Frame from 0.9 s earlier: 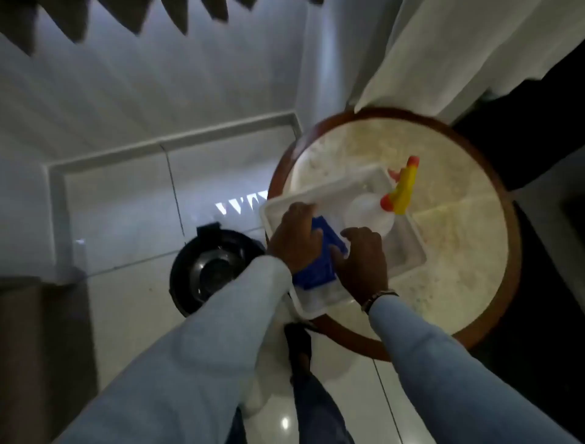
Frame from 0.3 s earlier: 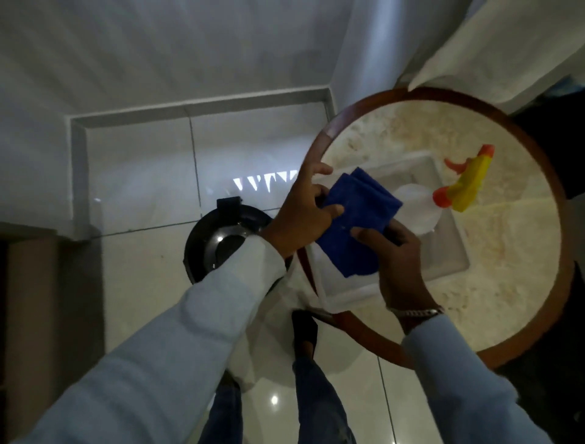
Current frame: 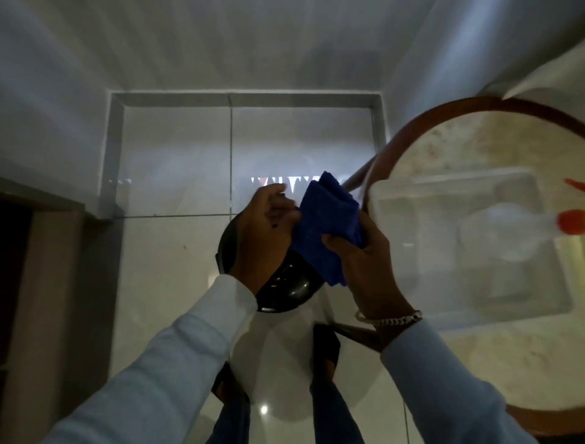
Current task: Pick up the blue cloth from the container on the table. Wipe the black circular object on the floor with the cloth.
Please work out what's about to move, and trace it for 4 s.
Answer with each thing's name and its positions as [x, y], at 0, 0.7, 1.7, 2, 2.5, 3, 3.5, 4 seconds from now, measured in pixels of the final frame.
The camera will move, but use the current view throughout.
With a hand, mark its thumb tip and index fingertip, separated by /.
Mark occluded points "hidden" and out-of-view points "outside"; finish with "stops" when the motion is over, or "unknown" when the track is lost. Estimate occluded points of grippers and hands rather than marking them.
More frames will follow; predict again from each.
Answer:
blue cloth: [326, 226] [276, 228] [292, 249] [285, 273] [280, 249] [274, 236] [275, 238] [263, 272]
left hand: [294, 213]/[284, 187] [268, 287]/[256, 223] [267, 288]/[257, 224] [267, 287]/[257, 224] [267, 286]/[256, 223] [268, 286]/[255, 223] [288, 267]/[290, 231] [276, 294]/[280, 265]
right hand: [327, 236]/[336, 206] [267, 237]/[271, 212] [283, 258]/[295, 237] [269, 289]/[285, 266] [266, 269]/[276, 244] [259, 251]/[268, 230] [301, 237]/[306, 222] [302, 237]/[305, 220]

